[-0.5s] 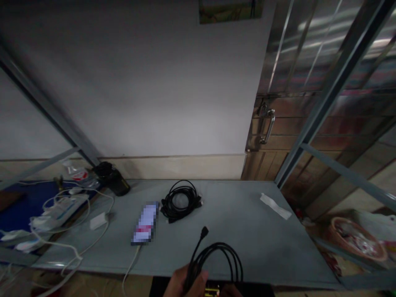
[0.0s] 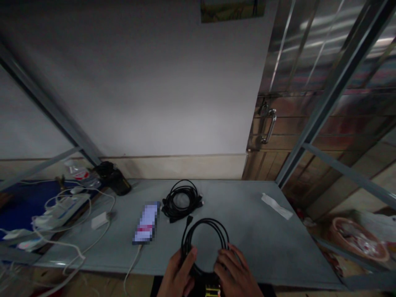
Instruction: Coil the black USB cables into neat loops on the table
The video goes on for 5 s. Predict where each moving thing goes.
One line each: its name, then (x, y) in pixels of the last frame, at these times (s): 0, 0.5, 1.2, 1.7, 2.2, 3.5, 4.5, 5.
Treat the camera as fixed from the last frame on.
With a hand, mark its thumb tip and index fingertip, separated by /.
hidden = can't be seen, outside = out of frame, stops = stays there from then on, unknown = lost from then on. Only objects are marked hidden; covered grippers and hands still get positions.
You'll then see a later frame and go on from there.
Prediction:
black USB cable: (205, 246) (181, 201) hidden hidden hidden hidden hidden hidden
bundle of black USB cables: (182, 202) (182, 202) (181, 202) (182, 203) (218, 229) (223, 220) stops
left hand: (194, 255)/(193, 257) (182, 200)/(179, 214) unknown
right hand: (220, 270)/(210, 270) (202, 259)/(199, 247) (170, 230)/(176, 203) (172, 225)/(181, 210) (215, 254)/(215, 242) (267, 247)/(270, 234) (267, 249)/(268, 246) (270, 248)/(267, 250)

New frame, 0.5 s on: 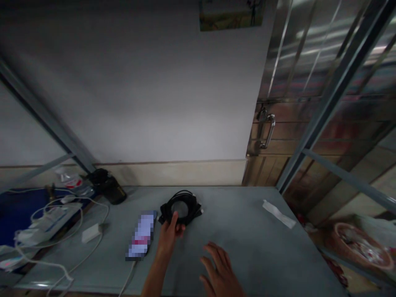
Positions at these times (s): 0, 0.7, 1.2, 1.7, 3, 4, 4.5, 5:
bundle of black USB cables: (182, 209) (180, 210) (181, 211) (220, 240) (224, 230) stops
right hand: (203, 274)/(199, 261) (168, 242)/(175, 212) (170, 236)/(180, 219) (216, 268)/(216, 254) (272, 260)/(274, 245) (272, 262)/(272, 259) (275, 262)/(272, 263) (276, 261)/(272, 262)

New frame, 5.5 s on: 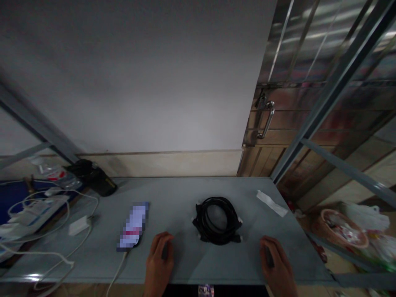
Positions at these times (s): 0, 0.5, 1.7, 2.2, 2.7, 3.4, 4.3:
black USB cable: hidden hidden (245, 198) (237, 209) (251, 202) (253, 196) (339, 225)
bundle of black USB cables: (217, 220) (217, 218) (229, 210) stops
left hand: (169, 242)/(173, 239) (168, 242)/(173, 238) (168, 243)/(172, 239) (168, 242)/(172, 239) (170, 241)/(173, 238) (175, 241)/(174, 238) (225, 263)/(227, 239)
right hand: (262, 248)/(260, 244) (204, 239)/(211, 226) (247, 195)/(253, 200) (236, 200)/(237, 205) (256, 192)/(252, 198) (254, 194)/(248, 193) outside/(359, 269)

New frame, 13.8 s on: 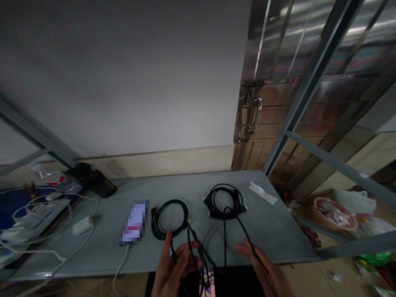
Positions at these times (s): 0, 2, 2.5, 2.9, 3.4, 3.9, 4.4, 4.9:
black USB cable: (207, 256) hidden hidden (200, 250) (169, 214) (170, 216) (169, 212) (169, 212)

